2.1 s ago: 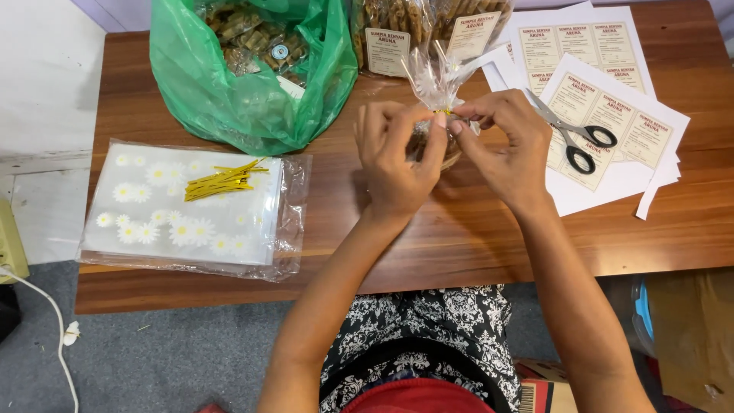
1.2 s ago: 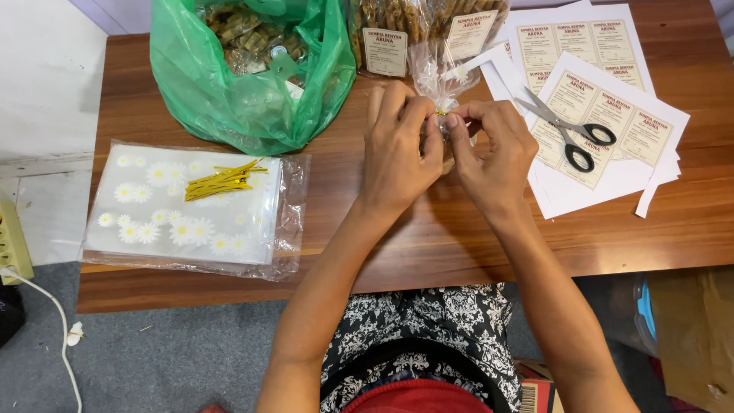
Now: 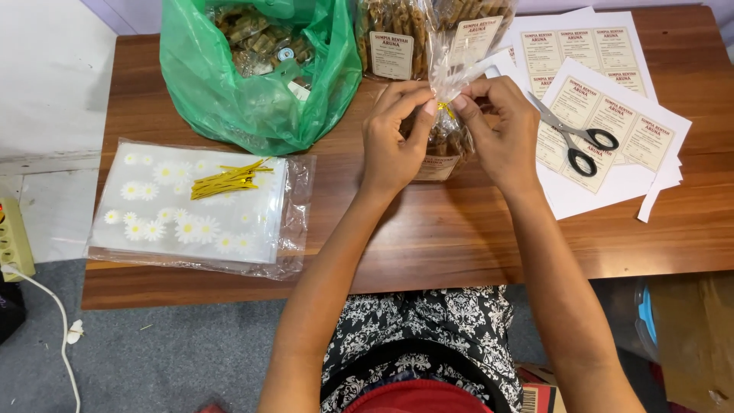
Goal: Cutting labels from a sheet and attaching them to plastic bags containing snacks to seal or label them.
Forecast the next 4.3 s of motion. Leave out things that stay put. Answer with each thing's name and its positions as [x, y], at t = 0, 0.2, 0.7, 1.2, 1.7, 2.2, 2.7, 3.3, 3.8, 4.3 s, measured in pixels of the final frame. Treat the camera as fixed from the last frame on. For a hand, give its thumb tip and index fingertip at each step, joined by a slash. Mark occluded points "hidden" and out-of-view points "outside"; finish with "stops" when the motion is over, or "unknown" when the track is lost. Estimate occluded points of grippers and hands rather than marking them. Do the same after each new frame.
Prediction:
clear daisy-print snack bag with label: [442, 138] [437, 137] [431, 132] [421, 98] [419, 98] [417, 98] [419, 102] [426, 100] [427, 104] [433, 104]
gold twist tie: [444, 107] [440, 113] [441, 96] [430, 66] [432, 71] [438, 69] [443, 65] [453, 70] [442, 71] [453, 77]
left hand: [433, 101]/[439, 94] [429, 104]/[432, 90] [435, 85]/[435, 83] [417, 67]/[418, 56] [421, 69]/[419, 65] [422, 73]/[424, 62] [432, 80]/[431, 69] [442, 83]/[435, 71] [438, 58]/[433, 71] [443, 74]/[444, 76]
right hand: [456, 97]/[460, 96] [466, 102]/[477, 110] [453, 104]/[453, 105] [448, 88]/[450, 81] [438, 75]/[443, 81] [438, 77]/[440, 75] [444, 70]/[445, 68] [450, 75]/[453, 77] [463, 66]/[450, 70] [460, 75]/[461, 89]

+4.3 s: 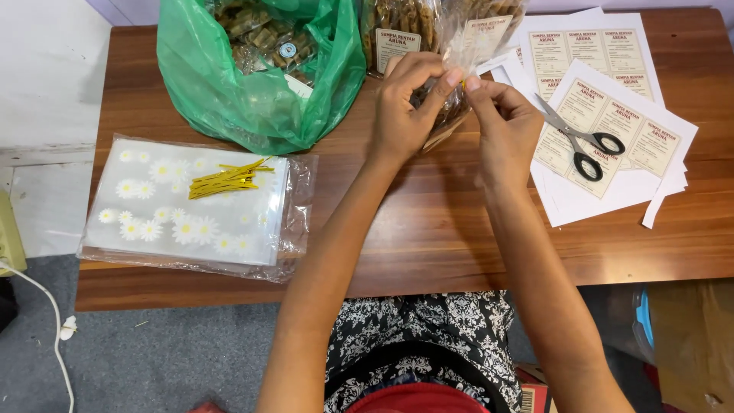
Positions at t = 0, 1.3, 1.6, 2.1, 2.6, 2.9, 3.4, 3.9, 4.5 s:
left hand: [454, 78]/[454, 80] [439, 80]/[436, 67] [459, 88]/[469, 85] [446, 88]/[450, 85] [452, 83]/[452, 75] [453, 92]/[451, 75] [454, 118]/[432, 55] [456, 117]/[434, 50] [453, 129]/[437, 54]
right hand: [471, 80]/[470, 93] [471, 86]/[472, 75] [476, 82]/[473, 81] [461, 98]/[472, 102] [466, 76]/[463, 80] [466, 78]/[463, 79] [469, 78]/[469, 81] [474, 84]/[487, 75] [470, 83]/[473, 87]

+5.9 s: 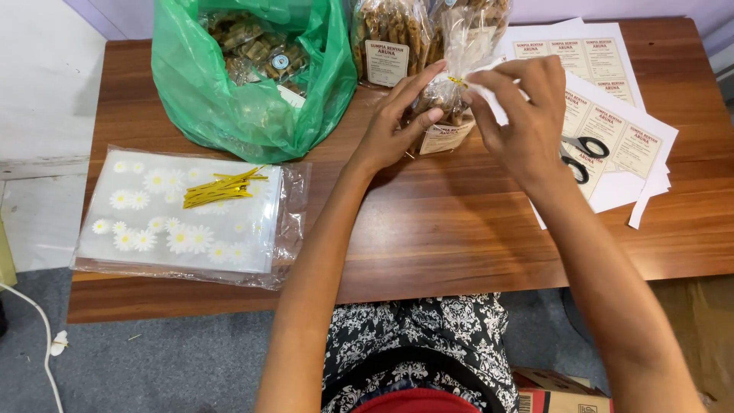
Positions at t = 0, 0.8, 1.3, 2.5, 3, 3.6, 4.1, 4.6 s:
clear daisy-print snack bag with label: [443, 110] [444, 114] [442, 114] [451, 111] [451, 108] [459, 99] [452, 96] [451, 108]
gold twist tie: [456, 80] [462, 85] [454, 85] [464, 85] [456, 78] [482, 39] [473, 31] [460, 58]
left hand: [440, 110]/[443, 64] [449, 120]/[442, 77] [452, 120]/[442, 76] [456, 93]/[458, 82] [442, 118]/[425, 74] [449, 158]/[418, 72] [437, 133]/[409, 75] [441, 132]/[415, 73]
right hand: [465, 85]/[470, 78] [465, 89]/[467, 89] [480, 88]/[463, 95] [470, 84]/[472, 88] [458, 115]/[473, 68] [498, 101]/[496, 59] [467, 120]/[496, 54] [492, 98]/[493, 75]

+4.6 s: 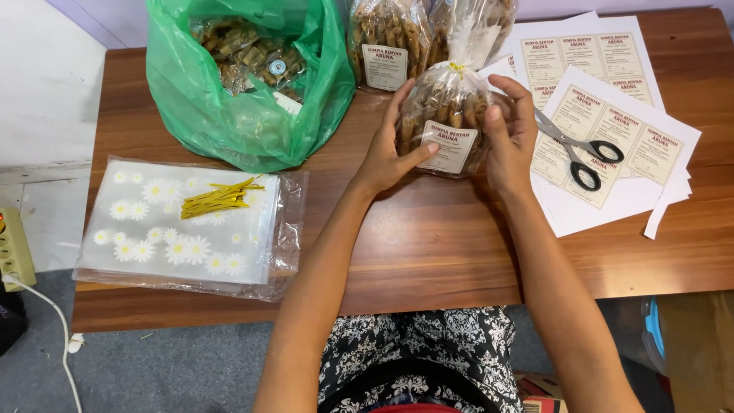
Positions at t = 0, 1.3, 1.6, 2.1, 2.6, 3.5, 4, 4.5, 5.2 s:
clear daisy-print snack bag with label: [448, 119] [436, 119] [436, 124] [438, 130] [451, 134] [420, 121] [441, 119] [437, 126] [418, 129]
gold twist tie: [456, 67] [441, 71] [438, 94] [442, 104] [456, 99] [398, 68] [394, 71] [398, 74] [407, 76]
left hand: [437, 144]/[411, 82] [434, 135]/[409, 94] [439, 141]/[408, 87] [440, 147]/[417, 93] [448, 143]/[427, 93] [390, 111]/[381, 74] [452, 182]/[374, 78] [440, 173]/[376, 76] [397, 120]/[385, 80]
right hand: [490, 109]/[493, 84] [472, 119]/[484, 82] [479, 120]/[478, 105] [483, 118]/[482, 114] [503, 106]/[501, 106] [438, 158]/[453, 88] [510, 103]/[493, 87] [489, 113]/[482, 90] [432, 158]/[452, 110]

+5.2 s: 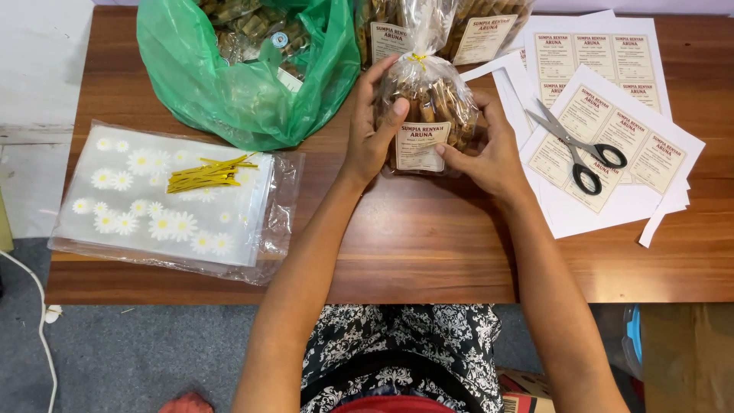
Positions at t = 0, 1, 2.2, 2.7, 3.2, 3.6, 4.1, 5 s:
clear daisy-print snack bag with label: [425, 116] [453, 114] [493, 99] [464, 118] [458, 96] [460, 124] [444, 130] [442, 135]
gold twist tie: [419, 59] [475, 74] [552, 36] [487, 86] [495, 62] hidden hidden hidden
left hand: [404, 104]/[395, 60] [445, 156]/[427, 84] [422, 118]/[421, 127] [453, 165]/[448, 99] [457, 155]/[437, 92] [439, 124]/[436, 86] [434, 130]/[425, 80] [422, 136]/[426, 98]
right hand: [437, 148]/[461, 99] [487, 113]/[496, 77] [562, 82]/[538, 73] [522, 111]/[508, 87] [447, 133]/[491, 61] [499, 105]/[490, 76] [471, 131]/[478, 89] [455, 143]/[472, 96]

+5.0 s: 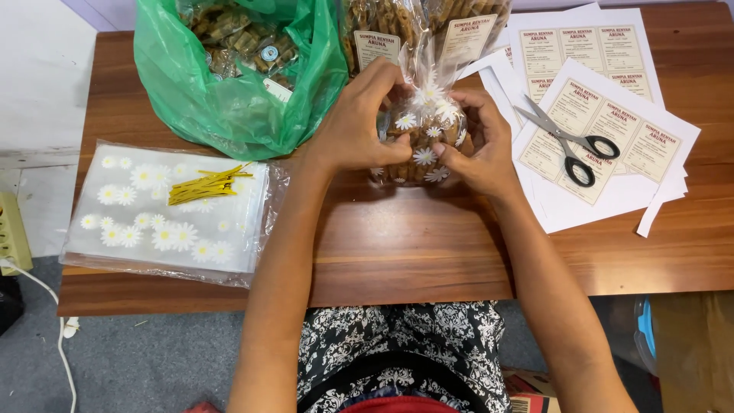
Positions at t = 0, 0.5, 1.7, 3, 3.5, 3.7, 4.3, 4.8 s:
clear daisy-print snack bag with label: [422, 135] [419, 137] [392, 101] [427, 108] [429, 117] [428, 117] [436, 118] [439, 124]
gold twist tie: hidden hidden hidden [432, 72] [433, 88] [430, 86] [439, 76] [446, 93]
left hand: [403, 138]/[403, 101] [399, 130]/[407, 97] [405, 103]/[382, 72] [430, 137]/[404, 83] [438, 137]/[415, 83] [434, 145]/[413, 86] [420, 168]/[408, 114] [414, 168]/[412, 109]
right hand: [436, 142]/[450, 96] [431, 143]/[446, 97] [439, 124]/[449, 82] [452, 109]/[462, 76] [440, 129]/[453, 87] [439, 131]/[452, 89] [452, 125]/[457, 95] [458, 133]/[455, 100]

